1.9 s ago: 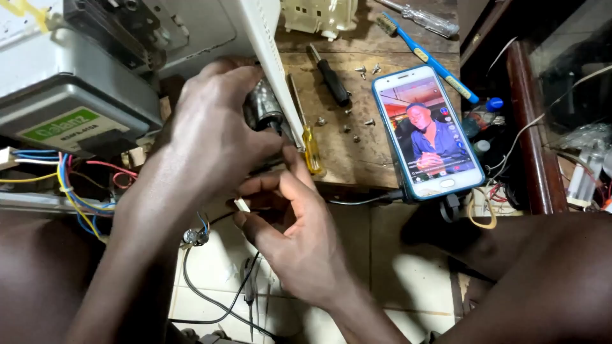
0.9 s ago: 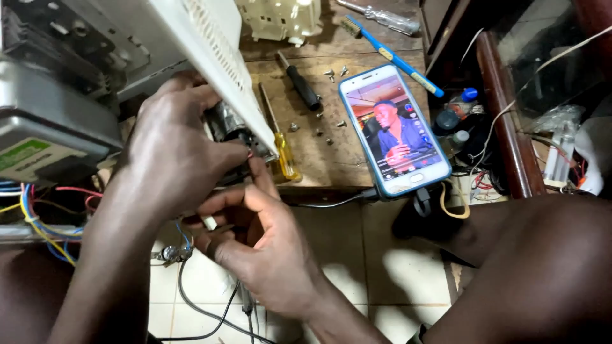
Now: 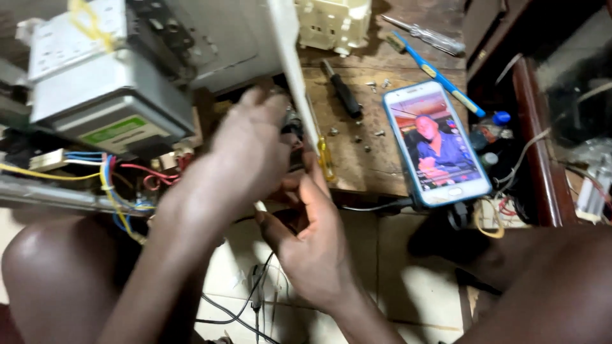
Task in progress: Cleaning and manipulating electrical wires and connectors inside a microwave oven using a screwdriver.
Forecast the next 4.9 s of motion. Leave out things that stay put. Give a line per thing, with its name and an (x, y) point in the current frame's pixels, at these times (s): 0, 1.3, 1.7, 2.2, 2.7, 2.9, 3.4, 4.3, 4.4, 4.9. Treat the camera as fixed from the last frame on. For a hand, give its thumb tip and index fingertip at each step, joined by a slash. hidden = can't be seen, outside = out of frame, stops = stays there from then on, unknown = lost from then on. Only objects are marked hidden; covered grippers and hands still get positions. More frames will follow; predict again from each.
open white microwave oven: (115, 72) (41, 101) (41, 113) (41, 113) (41, 113) (41, 113) (41, 113) (41, 113) (41, 113) (43, 93)
silver cylindrical capacitor: (292, 124) (223, 119) (220, 118) (219, 121) (219, 126) (222, 127) (221, 127) (229, 110) (224, 107) hidden
red wire with white connector: (260, 205) (230, 176) (230, 176) (230, 176) (183, 185) (176, 204) (218, 184) hidden hidden hidden
left hand: (277, 152)/(270, 138) (245, 215)/(249, 204) (245, 220)/(247, 201) (247, 225)/(241, 205) (176, 220)/(180, 196) (174, 224)/(168, 188) (240, 219)/(199, 161) (252, 210)/(215, 147) (252, 208)/(220, 148) (247, 212)/(210, 151)
right hand: (260, 223)/(265, 189) (258, 189)/(232, 131) (256, 189)/(223, 132) (244, 180)/(230, 150) (243, 175)/(227, 149) (257, 181)/(230, 148) (249, 177)/(226, 140) (259, 150)/(228, 116) (256, 155)/(226, 115) (212, 140)/(211, 122)

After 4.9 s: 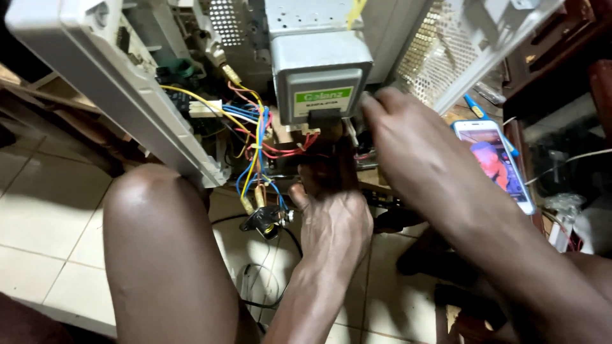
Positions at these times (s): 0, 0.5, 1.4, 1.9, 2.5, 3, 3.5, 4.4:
red wire with white connector: hidden hidden (372, 188) (371, 179) (360, 176) stops
left hand: (351, 200)/(342, 141) (350, 197)/(340, 154) (379, 206)/(380, 184) (380, 199)/(371, 174) (386, 198)/(379, 224) (387, 196)/(377, 196) (395, 207)/(386, 215) (389, 205)/(357, 160)
right hand: (378, 130)/(371, 116) (364, 117)/(359, 121) (372, 119)/(368, 116) (373, 120)/(366, 116) (379, 124)/(372, 119) (377, 127)/(375, 125) (371, 118)/(372, 119) (392, 125)/(380, 114)

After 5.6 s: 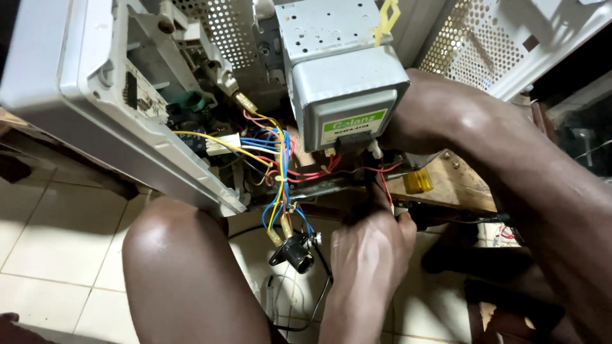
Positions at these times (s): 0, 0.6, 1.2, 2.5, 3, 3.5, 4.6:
small silver screw: hidden hidden hidden hidden hidden (465, 201) (479, 250)
left hand: (405, 219)/(388, 251) (403, 209)/(383, 242) (390, 205)/(370, 198) (396, 214)/(365, 167) (404, 220)/(366, 182) (403, 225)/(344, 180) (471, 251)/(473, 256)
right hand: (375, 137)/(357, 132) (383, 115)/(366, 108) (381, 130)/(364, 119) (474, 172)/(463, 161) (442, 165)/(472, 138) (476, 221)/(474, 206) (482, 272)/(478, 251)

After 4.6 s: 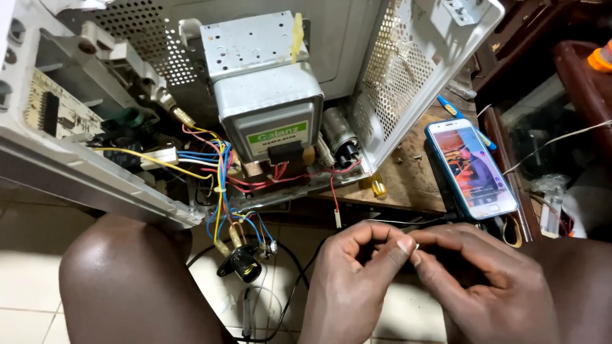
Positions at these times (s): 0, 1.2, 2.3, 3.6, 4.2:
left hand: (406, 248)/(409, 253) (401, 240)/(407, 228) stops
right hand: (420, 268)/(417, 249) (410, 260)/(406, 239) (405, 262)/(401, 245) (408, 257)/(408, 240) (409, 255)/(407, 239)

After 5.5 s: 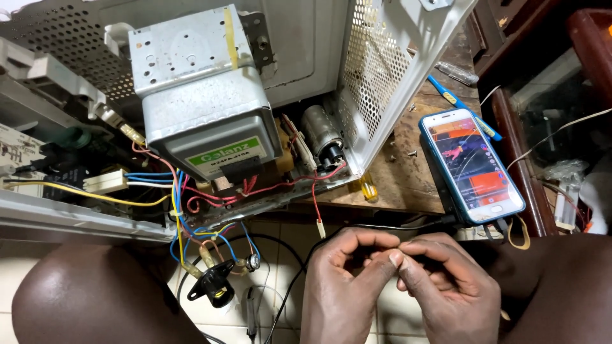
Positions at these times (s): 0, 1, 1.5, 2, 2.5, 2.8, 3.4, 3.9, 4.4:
left hand: (395, 262)/(395, 249) (397, 265)/(400, 253) (394, 262)/(397, 250) (387, 255)/(391, 247) (389, 256)/(389, 244) (388, 255)/(390, 249) (382, 254)/(386, 244) (381, 254)/(386, 244) (344, 252)/(340, 265)
right hand: (401, 267)/(402, 254) (407, 266)/(407, 261) (409, 262)/(405, 254) (396, 268)/(395, 252) (393, 270)/(393, 251) (393, 267)/(389, 253) (391, 266)/(394, 252) (395, 264)/(394, 251) (403, 263)/(408, 248)

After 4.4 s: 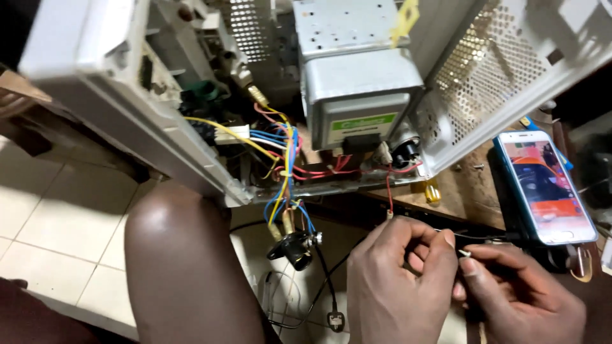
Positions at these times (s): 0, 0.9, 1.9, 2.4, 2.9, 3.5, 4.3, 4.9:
left hand: (445, 242)/(435, 255) (380, 194)/(387, 162) (379, 188)/(380, 177) (384, 205)/(387, 165) (383, 188)/(387, 162) (381, 191)/(378, 165) (389, 213)/(371, 166) (380, 223)/(394, 216)
right hand: (469, 272)/(475, 258) (400, 141)/(419, 138) (392, 130)/(401, 124) (378, 97)/(373, 116) (401, 128)/(415, 143) (397, 160)/(391, 116) (390, 150)/(392, 152) (394, 174)/(359, 127)

